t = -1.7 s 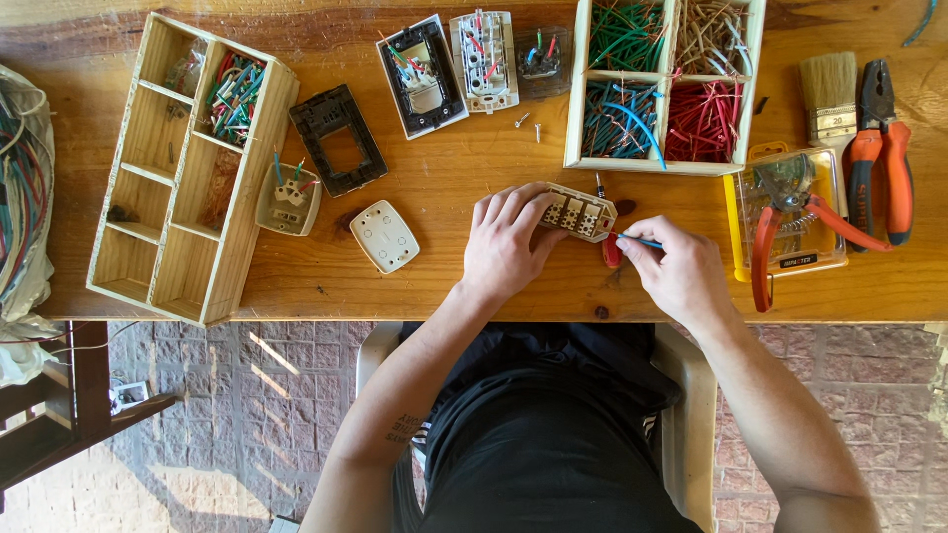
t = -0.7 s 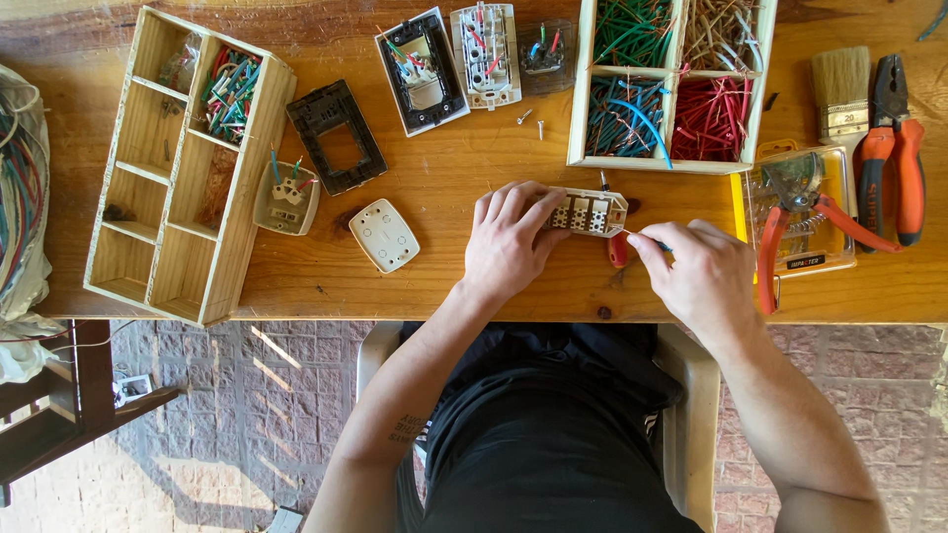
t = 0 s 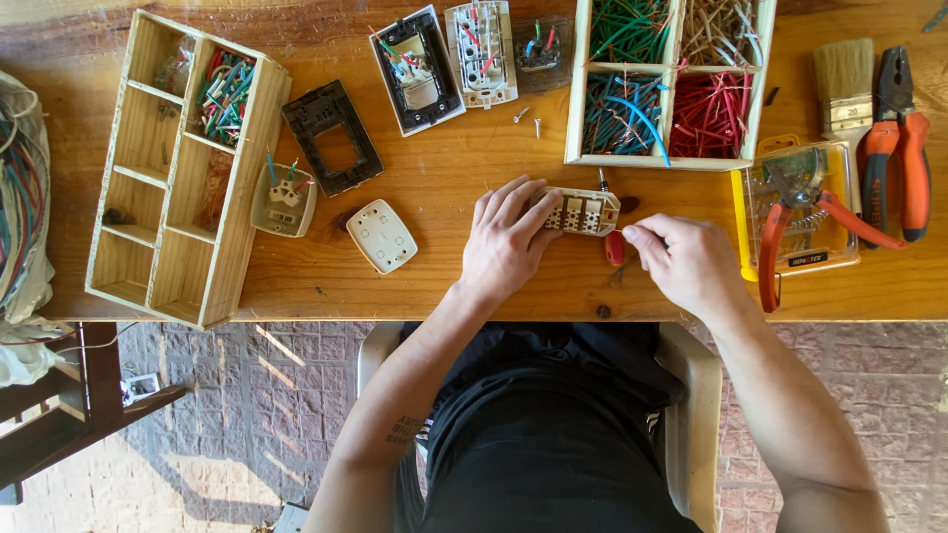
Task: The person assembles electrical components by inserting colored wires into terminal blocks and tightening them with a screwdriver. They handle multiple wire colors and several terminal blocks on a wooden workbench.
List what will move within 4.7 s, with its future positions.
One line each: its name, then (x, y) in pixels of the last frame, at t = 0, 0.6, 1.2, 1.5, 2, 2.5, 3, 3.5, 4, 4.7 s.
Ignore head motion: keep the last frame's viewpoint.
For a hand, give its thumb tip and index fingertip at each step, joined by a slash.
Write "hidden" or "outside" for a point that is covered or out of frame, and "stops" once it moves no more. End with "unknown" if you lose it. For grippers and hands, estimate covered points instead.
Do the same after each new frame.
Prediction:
right hand: (630, 232)/(634, 244) (640, 236)/(644, 230) (634, 225)/(639, 226) (631, 226)/(638, 226) (623, 225)/(633, 225) (618, 228)/(626, 224) (613, 226)/(620, 222) (623, 233)/(620, 228) (625, 224)/(630, 227) (617, 221)/(627, 226)

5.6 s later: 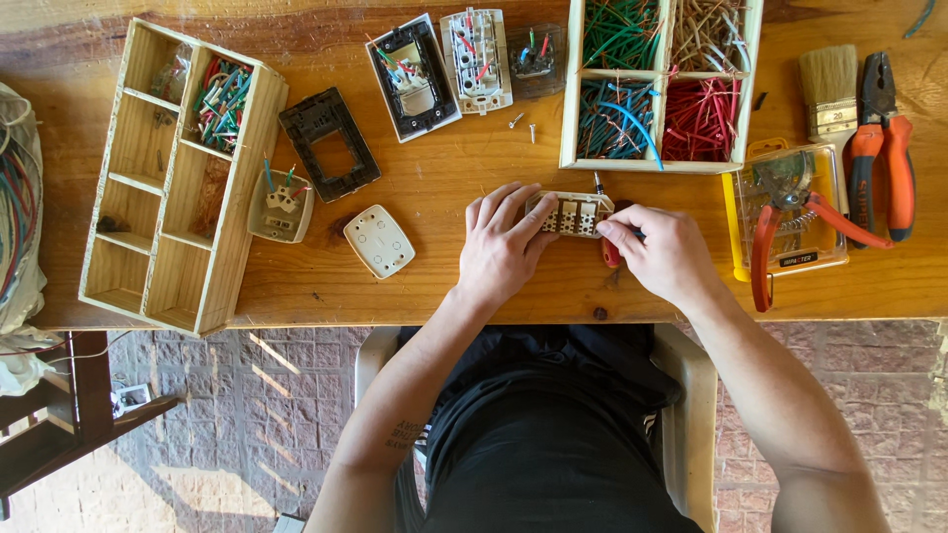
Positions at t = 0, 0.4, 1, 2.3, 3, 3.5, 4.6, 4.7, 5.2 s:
short blue wire: (630, 231) (627, 230) (605, 230) (611, 237) stops
short brown wire: hidden hidden hidden (484, 215) (553, 289) (569, 285) (578, 273) (581, 274) (619, 268)
left hand: (557, 233)/(554, 198) (556, 233)/(555, 198) (556, 234)/(555, 200) (460, 232)/(459, 235) (532, 291)/(534, 282) (559, 288)/(555, 290) (541, 275)/(535, 277) (541, 275)/(535, 277) (526, 255)/(521, 257)
right hand: (603, 226)/(607, 231) (612, 231)/(616, 219) (611, 222)/(611, 242) (634, 257)/(658, 214) (583, 290)/(572, 286) (582, 284)/(584, 284) (607, 262)/(616, 278) (610, 263)/(620, 285) (632, 265)/(639, 289)

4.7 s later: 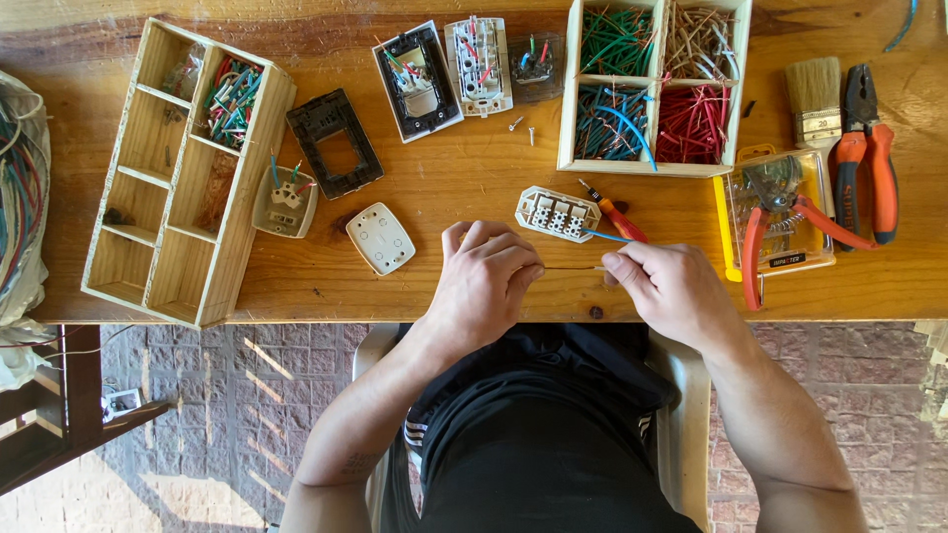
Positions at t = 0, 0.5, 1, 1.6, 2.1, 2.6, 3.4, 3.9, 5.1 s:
short brown wire: (579, 268) (615, 264) (631, 231) (619, 223) (616, 222) (615, 221) (596, 218) (604, 220) (596, 220)
left hand: (540, 269)/(534, 271) (526, 250)/(520, 252) (549, 241)/(552, 199) (548, 234)/(553, 199) stops
right hand: (607, 257)/(616, 280) (628, 261)/(635, 285) (657, 227)/(660, 247) (643, 218)/(650, 241) (637, 220)/(647, 244) (634, 217)/(646, 248) (600, 216)/(615, 227) (613, 221)/(616, 218) (598, 222)/(599, 219)

